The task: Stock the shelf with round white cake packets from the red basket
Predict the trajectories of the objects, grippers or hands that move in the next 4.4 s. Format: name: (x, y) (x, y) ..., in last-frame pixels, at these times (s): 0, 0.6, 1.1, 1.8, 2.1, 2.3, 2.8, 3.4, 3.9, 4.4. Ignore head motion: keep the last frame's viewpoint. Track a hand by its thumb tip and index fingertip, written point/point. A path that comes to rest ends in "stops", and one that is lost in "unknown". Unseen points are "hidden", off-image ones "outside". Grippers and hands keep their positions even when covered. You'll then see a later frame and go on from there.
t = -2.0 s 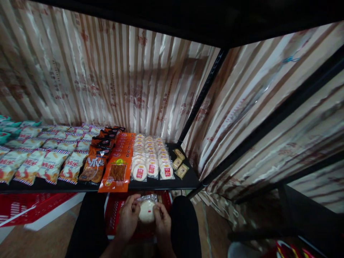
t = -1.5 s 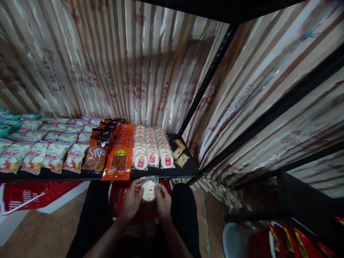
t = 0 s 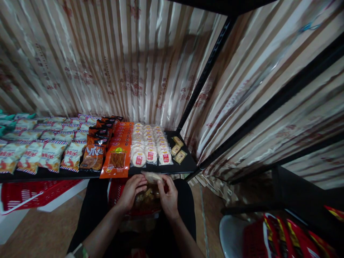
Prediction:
round white cake packet: (152, 177) (150, 177) (151, 180) (154, 178) (156, 179) (157, 179) (157, 178) (153, 182) (151, 193) (153, 191)
left hand: (142, 176)/(143, 177) (141, 175)/(143, 175) (138, 172)/(143, 173) (149, 179)/(147, 172) (152, 180)/(149, 171) (152, 180)/(149, 171) (153, 180)/(150, 172) (150, 181)/(150, 173) (150, 187)/(155, 184) (148, 184)/(152, 177)
right hand: (160, 181)/(158, 178) (157, 182)/(155, 178) (158, 186)/(155, 181) (163, 190)/(158, 184) (165, 189)/(160, 185) (166, 187)/(162, 184) (165, 182)/(169, 173) (162, 180)/(163, 173) (155, 185)/(154, 181) (156, 185)/(154, 183)

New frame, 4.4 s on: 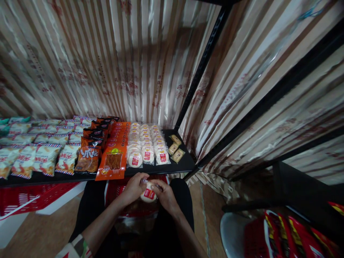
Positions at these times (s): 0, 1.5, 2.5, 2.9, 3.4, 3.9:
round white cake packet: (149, 192) (150, 159) stops
left hand: (144, 185)/(149, 178) (142, 177)/(147, 168) (139, 177)/(143, 168) stops
right hand: (151, 186)/(150, 183) (156, 161)/(157, 159) (153, 162)/(156, 154) (152, 163)/(153, 154) (149, 162)/(153, 153) (149, 163)/(151, 155)

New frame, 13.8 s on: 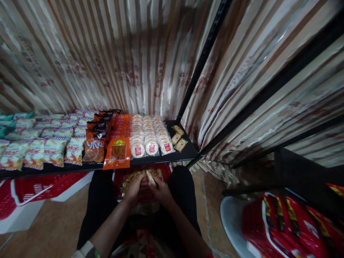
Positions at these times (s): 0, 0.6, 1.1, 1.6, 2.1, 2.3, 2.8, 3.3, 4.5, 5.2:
round white cake packet: (150, 178) (152, 178) (152, 183) (149, 184) (147, 177) (147, 175) (151, 169) (155, 159) (152, 152) (152, 150)
right hand: (150, 183)/(147, 178) (155, 180)/(151, 177) (154, 183)/(149, 183) (149, 185)/(147, 188) (153, 178)/(152, 175) (153, 174)/(154, 170) (156, 167)/(157, 164) (161, 157)/(160, 154) (156, 158)/(154, 151) (153, 155)/(152, 150)

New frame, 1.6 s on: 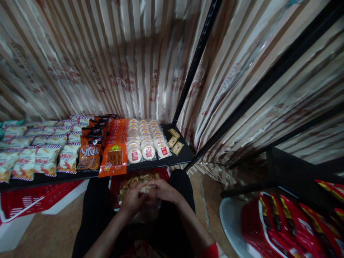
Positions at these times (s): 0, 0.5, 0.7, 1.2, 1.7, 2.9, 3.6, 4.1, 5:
round white cake packet: (146, 189) (144, 183) (145, 180) (148, 173) (152, 163) (149, 155) stops
left hand: (146, 194)/(147, 186) (141, 183)/(140, 183) (142, 180)/(140, 182) (145, 174)/(143, 172) (146, 174)/(146, 165) (149, 173)/(152, 166) (142, 171)/(144, 163) (142, 171)/(145, 164) (144, 191)/(146, 187)
right hand: (147, 191)/(145, 194) (150, 183)/(149, 180) (151, 179)/(151, 175) (153, 171)/(154, 168) (158, 161)/(157, 158) (153, 163)/(151, 155) (150, 160)/(149, 154) (150, 159)/(148, 154) (148, 184)/(146, 185)

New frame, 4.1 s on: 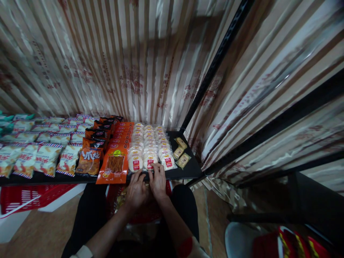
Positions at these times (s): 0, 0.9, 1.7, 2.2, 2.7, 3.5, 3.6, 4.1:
round white cake packet: hidden hidden hidden hidden (142, 191) (143, 198) (144, 199) (150, 196)
left hand: (141, 183)/(146, 175) (142, 205)/(145, 200) unknown
right hand: (152, 171)/(150, 165) (147, 197)/(145, 197) unknown

